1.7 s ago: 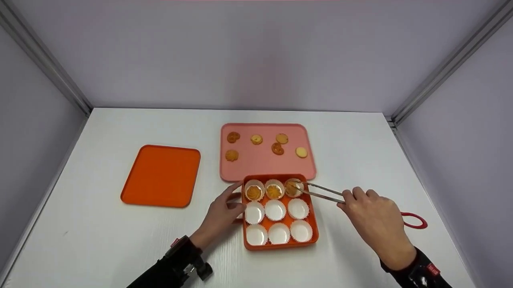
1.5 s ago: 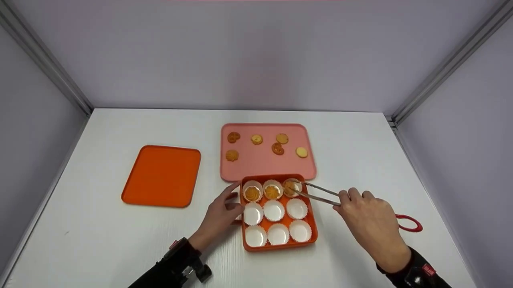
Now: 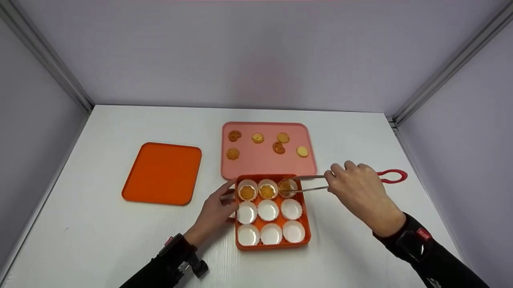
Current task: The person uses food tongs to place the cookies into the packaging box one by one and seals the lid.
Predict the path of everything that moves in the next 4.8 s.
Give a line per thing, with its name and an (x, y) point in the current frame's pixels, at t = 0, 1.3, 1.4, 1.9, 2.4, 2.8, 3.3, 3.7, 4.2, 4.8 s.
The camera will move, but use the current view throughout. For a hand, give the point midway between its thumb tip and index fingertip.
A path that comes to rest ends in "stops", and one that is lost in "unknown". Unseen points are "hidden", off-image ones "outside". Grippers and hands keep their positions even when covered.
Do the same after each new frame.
metal tongs with red handle loop: (341, 181) (336, 173) (337, 174) (338, 174) (334, 174) (336, 176) (338, 180) (335, 181) (339, 182) (331, 187)
right hand: (331, 183) (329, 176) (332, 176) (335, 173) (331, 172) (334, 175) (334, 179) (330, 182) (336, 182) (324, 184)

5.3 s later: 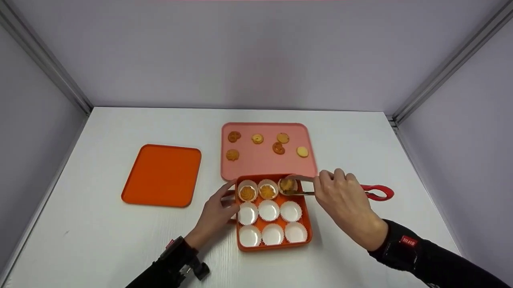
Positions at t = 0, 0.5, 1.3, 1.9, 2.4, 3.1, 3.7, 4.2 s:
metal tongs with red handle loop: (335, 188) (339, 189) (347, 192) (352, 188) (347, 195) (338, 192) (339, 193) (334, 167)
right hand: (330, 185) (334, 187) (345, 190) (348, 186) (346, 194) (336, 192) (335, 194) (328, 169)

